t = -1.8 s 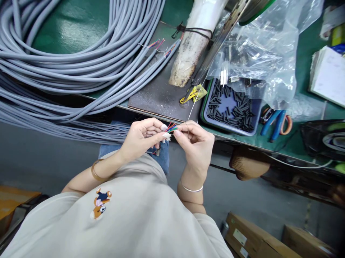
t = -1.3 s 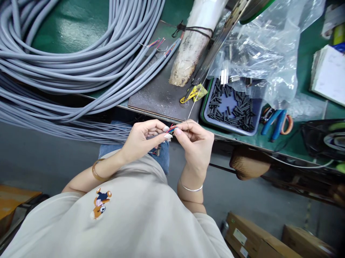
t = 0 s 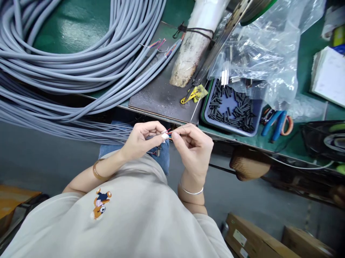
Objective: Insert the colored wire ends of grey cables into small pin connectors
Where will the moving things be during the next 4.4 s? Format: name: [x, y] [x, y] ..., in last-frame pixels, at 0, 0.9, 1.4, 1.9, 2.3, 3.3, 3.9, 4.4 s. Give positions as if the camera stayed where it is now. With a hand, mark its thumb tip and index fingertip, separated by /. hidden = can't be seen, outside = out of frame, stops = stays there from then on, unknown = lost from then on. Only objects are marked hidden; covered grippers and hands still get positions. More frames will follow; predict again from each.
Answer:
grey cable with colored wire ends: [163, 135] [142, 146] [150, 139] [135, 144] [154, 119] [162, 125] stops
thin silver solder wire: [195, 110] [185, 115] [195, 114] [192, 116] [194, 114] [197, 109] [196, 108] [199, 107]
left hand: [174, 140]/[165, 140] [142, 147]/[136, 146] [153, 139]/[146, 139] [135, 143]/[133, 147] [162, 119]/[152, 122] [170, 124]/[161, 128] [171, 124]/[162, 131] [170, 124]/[160, 129]
right hand: [175, 131]/[172, 137] [148, 146]/[142, 146] [185, 138]/[174, 130] [176, 136]/[171, 126] [183, 128]/[177, 120] [172, 128]/[171, 127] [180, 128]/[177, 127] [199, 127]/[197, 124]

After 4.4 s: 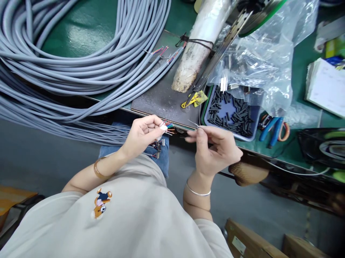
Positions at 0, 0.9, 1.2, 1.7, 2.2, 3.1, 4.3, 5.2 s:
grey cable with colored wire ends: [164, 128] [199, 186] [166, 123] [161, 124] [172, 125] [177, 112] stops
small metal pin connector: hidden hidden [233, 84] [275, 101] [212, 122] [187, 112] stops
thin silver solder wire: [200, 112] [243, 86] hidden hidden hidden hidden hidden hidden
left hand: [172, 127]/[161, 132] [195, 181]/[196, 200] [172, 127]/[164, 130] [167, 126]/[158, 129] [178, 128]/[167, 130] [182, 114]/[174, 118] [183, 112]/[175, 117] [185, 113]/[177, 119]
right hand: [199, 130]/[197, 128] [242, 118]/[247, 122] [236, 90]/[236, 90] [269, 106]/[271, 115] [218, 127]/[222, 135] [190, 125]/[192, 128] [191, 122]/[193, 124] [190, 122]/[192, 125]

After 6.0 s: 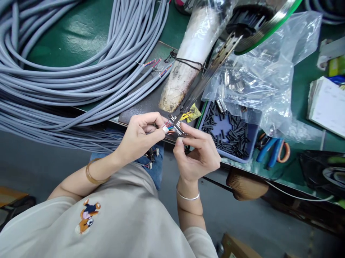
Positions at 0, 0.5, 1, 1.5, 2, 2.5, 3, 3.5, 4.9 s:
grey cable with colored wire ends: [165, 129] [163, 131] [164, 132] [165, 129] [164, 129] [164, 130] [164, 133] [165, 128] [163, 140]
small metal pin connector: [176, 125] [174, 130] [174, 127] [175, 124] [173, 125] [172, 126] [173, 127] [174, 123] [169, 135]
left hand: [169, 131]/[163, 135] [169, 134]/[163, 138] [168, 135]/[163, 139] [170, 131]/[164, 136] [168, 132]/[162, 136] [168, 133]/[161, 137] [169, 135]/[162, 140] [169, 130]/[163, 134] [175, 150]/[161, 142]

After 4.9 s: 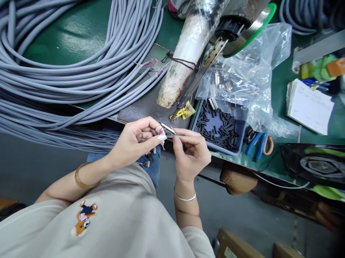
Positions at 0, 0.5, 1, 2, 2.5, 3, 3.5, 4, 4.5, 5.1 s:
grey cable with colored wire ends: [162, 135] [161, 124] [160, 125] [160, 124] [159, 125] [160, 124] [160, 125] [159, 132] [158, 139] [154, 136]
small metal pin connector: [168, 130] [169, 121] [171, 120] [171, 119] [170, 119] [172, 117] [172, 119] [173, 125] [165, 133] [160, 132]
left hand: [174, 142]/[160, 136] [166, 128]/[160, 130] [167, 127]/[160, 129] [166, 126]/[160, 126] [164, 127]/[161, 127] [166, 125]/[162, 127] [165, 127]/[162, 128] [166, 135]/[165, 133] [165, 143]/[164, 139] [164, 139]/[153, 136]
right hand: [174, 138]/[176, 139] [172, 134]/[174, 136] [174, 132]/[176, 134] [173, 131]/[175, 133] [173, 131]/[175, 134] [172, 129]/[174, 130] [172, 130]/[175, 137] [176, 134]/[177, 139] [171, 142]/[171, 142] [196, 144]/[206, 140]

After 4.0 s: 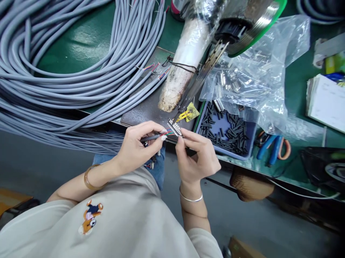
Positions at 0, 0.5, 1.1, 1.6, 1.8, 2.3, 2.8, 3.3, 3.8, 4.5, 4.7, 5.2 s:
grey cable with colored wire ends: [160, 135] [159, 143] [155, 140] [161, 134] [162, 130] [161, 128] [161, 132] [160, 131] [162, 126] [161, 142] [160, 159] [154, 170]
small metal pin connector: [175, 128] [167, 137] [161, 136] [168, 126] [169, 122] [173, 120] [170, 123] [168, 123] [173, 119] [170, 138] [173, 157] [164, 166]
thin silver solder wire: hidden hidden hidden hidden hidden hidden hidden hidden hidden [203, 131] [191, 131] [186, 137]
left hand: [167, 139]/[167, 137] [166, 147]/[165, 142] [165, 143]/[154, 139] [163, 137]/[164, 138] [163, 132]/[164, 135] [166, 130]/[167, 132] [165, 133]/[162, 135] [165, 132]/[161, 135] [167, 129]/[165, 131] [171, 149]/[161, 147] [170, 163]/[159, 160] [157, 177]/[158, 178]
right hand: [178, 138]/[179, 142] [173, 146]/[173, 146] [198, 149]/[208, 145] [173, 137]/[173, 139] [174, 134]/[174, 138] [174, 130]/[175, 133] [175, 133]/[176, 137] [174, 133]/[174, 136] [173, 129]/[174, 130] [196, 170]/[200, 173] [169, 164]/[172, 168] [167, 163]/[172, 164]

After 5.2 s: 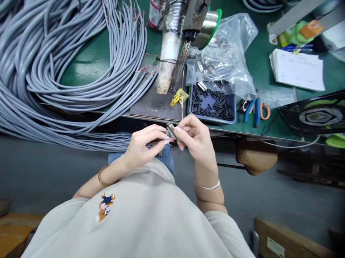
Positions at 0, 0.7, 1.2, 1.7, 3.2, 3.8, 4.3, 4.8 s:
grey cable with colored wire ends: [165, 137] [161, 114] [162, 110] [164, 110] [163, 111] [164, 111] [164, 118] [160, 121]
small metal pin connector: [172, 132] [167, 111] [167, 104] [170, 103] [168, 103] [169, 104] [172, 108] [168, 111]
thin silver solder wire: [182, 106] [180, 99] [181, 92] [182, 91] [181, 90] [182, 91] [182, 95] [189, 104]
left hand: [168, 141]/[170, 142] [170, 114]/[160, 117] [166, 111]/[164, 112] [167, 110]/[166, 110] [165, 112]/[166, 113] [164, 112]/[166, 113] [165, 121]/[170, 116] [160, 124]/[165, 122]
right hand: [173, 127]/[177, 131] [172, 120]/[171, 122] [173, 113]/[173, 116] [174, 111]/[174, 112] [173, 110]/[173, 112] [173, 112]/[172, 113] [185, 110]/[185, 112] [168, 124]/[170, 129]

